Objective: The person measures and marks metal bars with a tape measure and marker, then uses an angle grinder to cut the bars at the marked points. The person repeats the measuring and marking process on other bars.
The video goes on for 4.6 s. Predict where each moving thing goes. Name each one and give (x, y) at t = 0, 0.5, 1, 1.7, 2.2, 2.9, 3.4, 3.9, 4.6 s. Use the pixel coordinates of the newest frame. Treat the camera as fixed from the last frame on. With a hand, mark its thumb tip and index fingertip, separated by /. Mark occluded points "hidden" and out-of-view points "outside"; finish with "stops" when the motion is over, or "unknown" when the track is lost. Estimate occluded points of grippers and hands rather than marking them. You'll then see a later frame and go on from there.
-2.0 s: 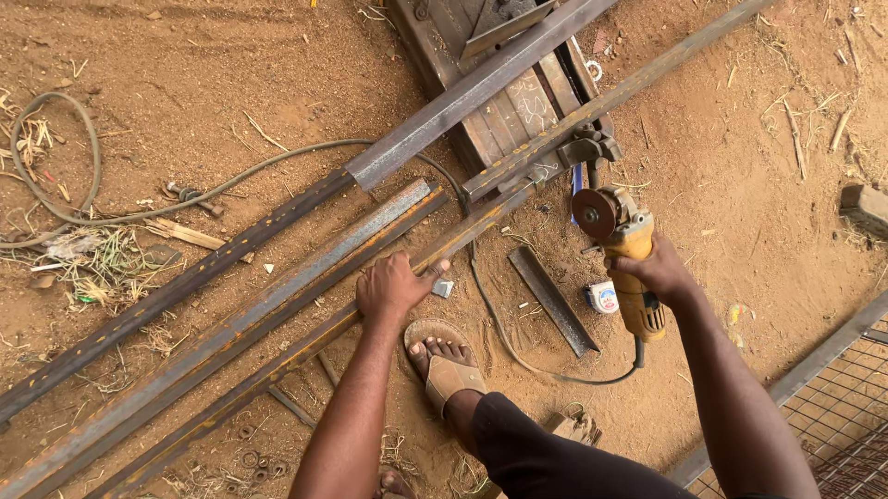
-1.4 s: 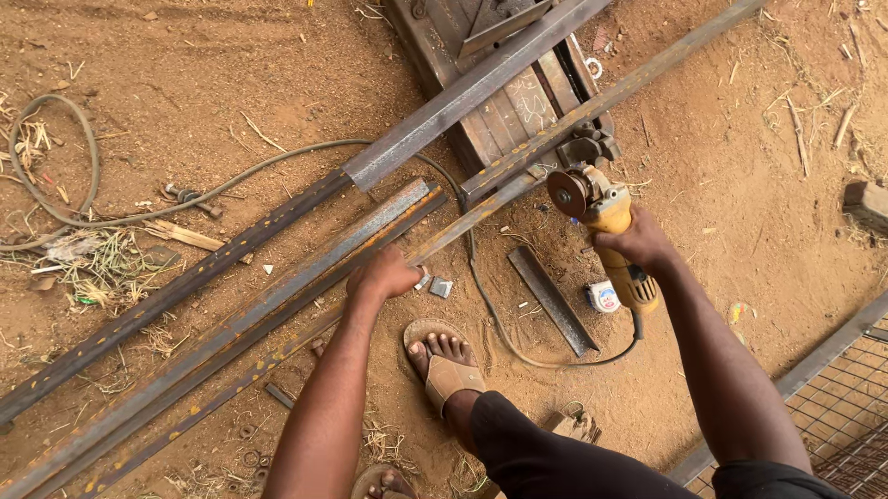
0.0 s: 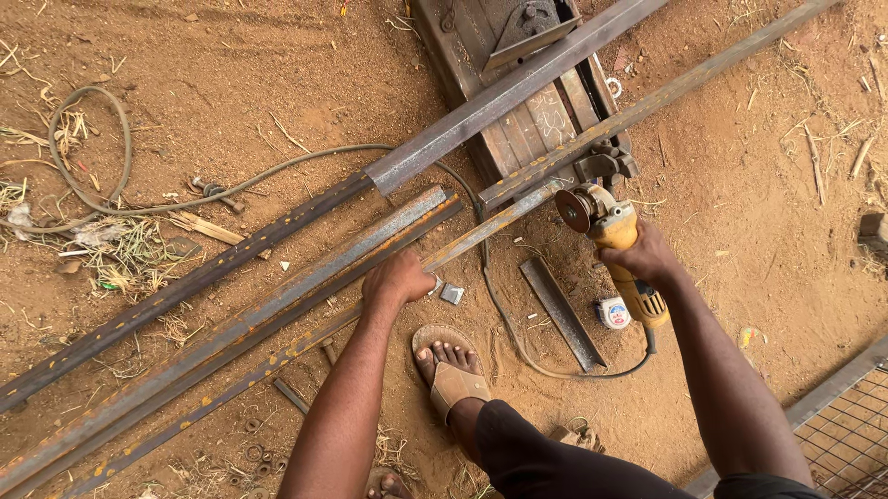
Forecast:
yellow angle grinder: (622, 249) (624, 248) (628, 262) (620, 299) (618, 337) (631, 349) (685, 344) (717, 310) (716, 304)
rusty angle iron bar: (319, 333) (324, 340) (342, 332) (359, 329) (384, 314) (384, 314) (384, 314) (321, 342) (237, 365)
left hand: (420, 286)/(410, 266) (426, 285)/(415, 281) (426, 282)/(414, 270) (432, 290)/(417, 263) (559, 353)/(539, 324) (603, 425)/(586, 392) (489, 330)/(471, 301) (371, 316)/(364, 299) (293, 293)/(244, 269)
right hand: (601, 256)/(611, 236) (602, 258)/(611, 239) (605, 268)/(618, 248) (606, 301)/(607, 289) (620, 328)/(600, 307) (634, 346)/(611, 323) (656, 343)/(682, 336) (693, 289)/(708, 288) (688, 286)/(722, 290)

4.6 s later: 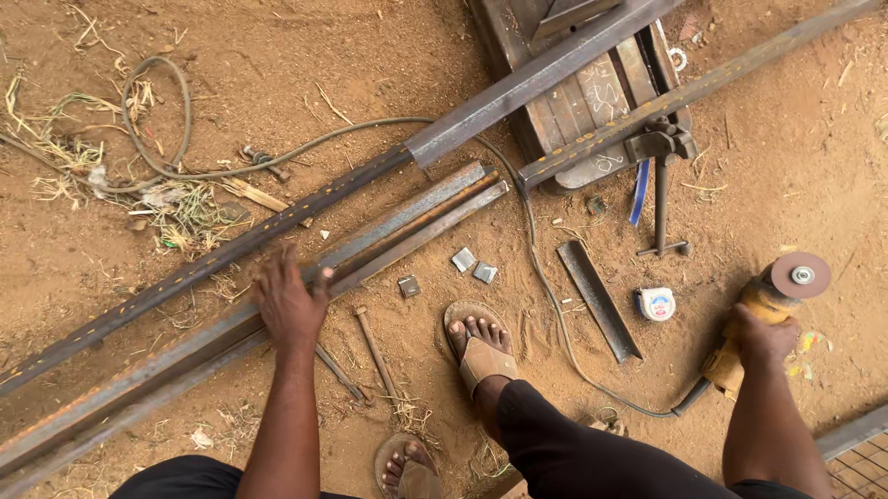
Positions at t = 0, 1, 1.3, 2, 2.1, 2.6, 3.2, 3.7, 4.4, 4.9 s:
yellow angle grinder: (760, 316) (748, 305) (751, 318) (755, 310) (752, 313) (751, 300) (743, 295) (708, 315) hidden hidden
white tape measure: (655, 304) (655, 304) (655, 304) (655, 304) (655, 304) (655, 304) (655, 304) (608, 310) (366, 351) (447, 308)
rusty angle iron bar: (271, 330) outside stops
dark yellow-speckled angle iron bar: (687, 93) (687, 93) (813, 58) (696, 101) (619, 138) (461, 190) (417, 212) (356, 252) (344, 277) (344, 277)
left hand: (327, 271)/(285, 246) (426, 277)/(399, 238) (575, 182)/(574, 147) (438, 216)/(442, 208) (356, 257)/(354, 242) (317, 291)/(278, 254) (346, 259)/(316, 237) (343, 281)/(298, 265) (375, 322)/(374, 304) outside
right hand: (732, 295)/(772, 302) (722, 296)/(775, 312) (717, 303)/(757, 318) (724, 298)/(763, 315) (721, 298)/(760, 314) (722, 290)/(759, 298) (724, 287)/(771, 299) (603, 314)/(602, 290) (365, 346)/(338, 303) (460, 236)/(448, 216)

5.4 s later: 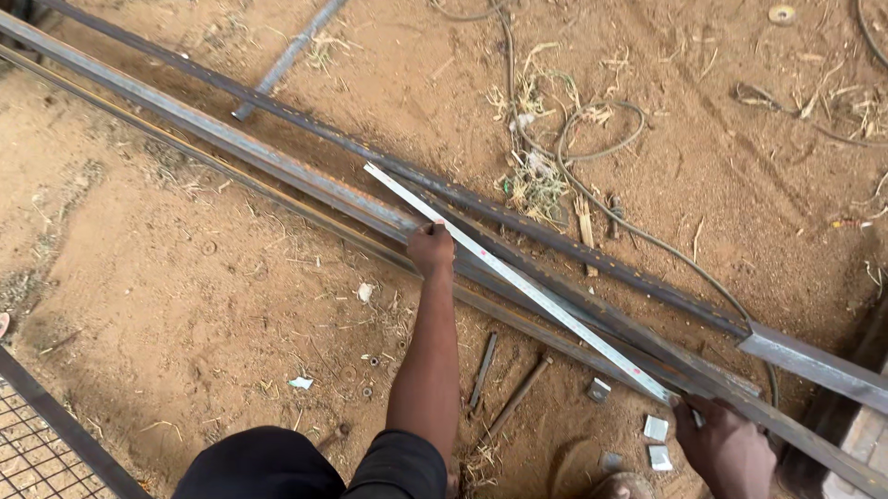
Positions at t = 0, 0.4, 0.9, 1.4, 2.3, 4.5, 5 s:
white tape measure: (694, 413) (697, 421) (712, 423) (714, 427) (661, 417) (529, 318) (479, 232)
dark yellow-speckled angle iron bar: (666, 353) (666, 353) (666, 353) (658, 356) (545, 358) (489, 336) (489, 336)
left hand: (440, 221)/(444, 236) (454, 235)/(459, 250) (566, 266)/(569, 256) (599, 327)/(582, 307) (404, 291)/(393, 283) unknown
right hand: (676, 405)/(688, 399) (681, 411)/(694, 405) (692, 408)/(705, 402) (691, 409)/(703, 406) (639, 408)/(653, 401) (498, 308)/(511, 314) (444, 235)/(463, 235)

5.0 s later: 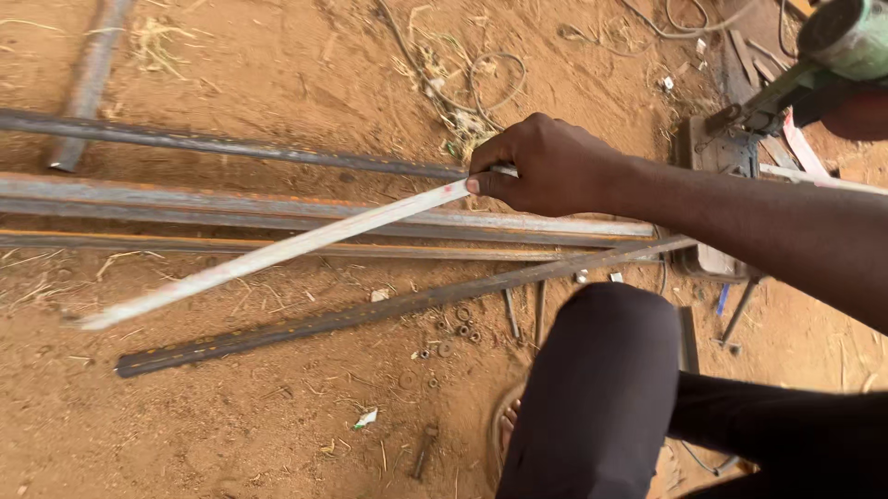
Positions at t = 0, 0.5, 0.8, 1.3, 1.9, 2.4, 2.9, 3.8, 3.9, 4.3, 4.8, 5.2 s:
white tape measure: (499, 176) (423, 157) (293, 205) (317, 266) (617, 290) (634, 325) (606, 321) (525, 333) (509, 356) outside outside outside
dark yellow-speckled angle iron bar: (465, 290) (465, 290) (465, 290) (465, 290) (465, 290) (513, 293) (548, 267) (492, 280) stops
right hand: (473, 189)/(479, 185) (381, 160)/(389, 156) (266, 228)/(273, 220) (308, 297)/(306, 287) (593, 285)/(592, 289) (605, 317)/(602, 317) (591, 314)/(587, 316) (519, 344)/(516, 323) (504, 367)/(502, 338) outside (590, 288)/(575, 265) (594, 281)/(551, 279)

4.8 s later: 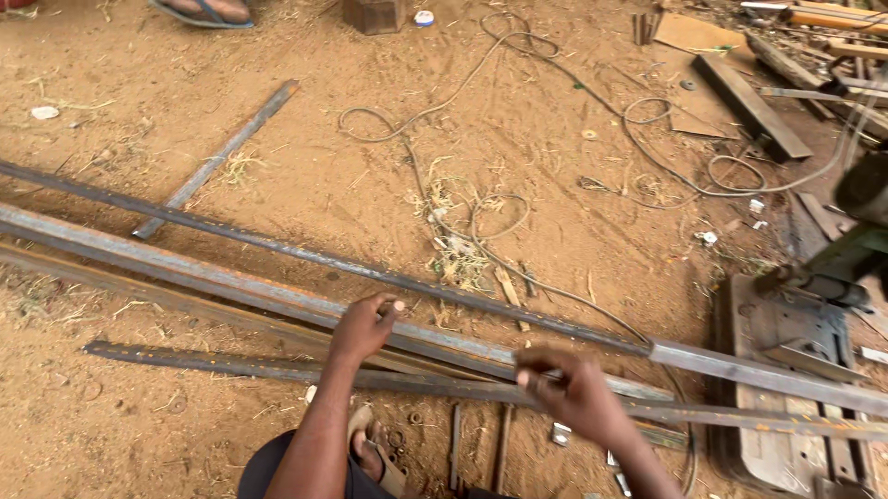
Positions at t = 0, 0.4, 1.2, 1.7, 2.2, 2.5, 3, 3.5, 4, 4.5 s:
left hand: (401, 309)/(398, 297) (517, 359)/(525, 349) (458, 324)/(466, 299) (460, 357)/(459, 328) (459, 360)/(460, 335) stops
right hand: (520, 378)/(514, 357) (554, 382)/(527, 381) (567, 379)/(568, 355) (539, 403)/(550, 370) (534, 405)/(545, 371) (530, 405)/(536, 377) (527, 407)/(535, 376) (525, 406)/(530, 381) (530, 400)/(535, 376) (530, 398)/(534, 375)

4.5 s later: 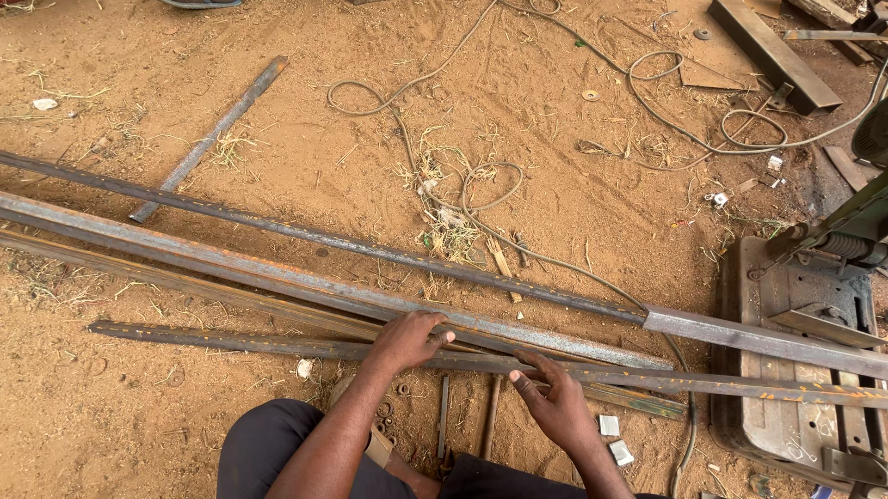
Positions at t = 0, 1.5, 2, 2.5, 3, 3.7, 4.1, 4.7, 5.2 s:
left hand: (445, 345)/(445, 318) (445, 345)/(446, 320) (446, 344)/(444, 320) (445, 345)/(444, 320) (447, 346)/(446, 321) (466, 336)/(462, 312) (424, 277)/(407, 256) (307, 269)/(311, 254) (339, 270)/(338, 262)
right hand: (514, 376)/(521, 354) (512, 376)/(519, 353) (513, 376)/(518, 354) (512, 377)/(517, 355) (513, 377)/(519, 356) (520, 382)/(533, 359) (462, 344)/(472, 310) (377, 211)/(377, 198) (430, 295)/(410, 303)

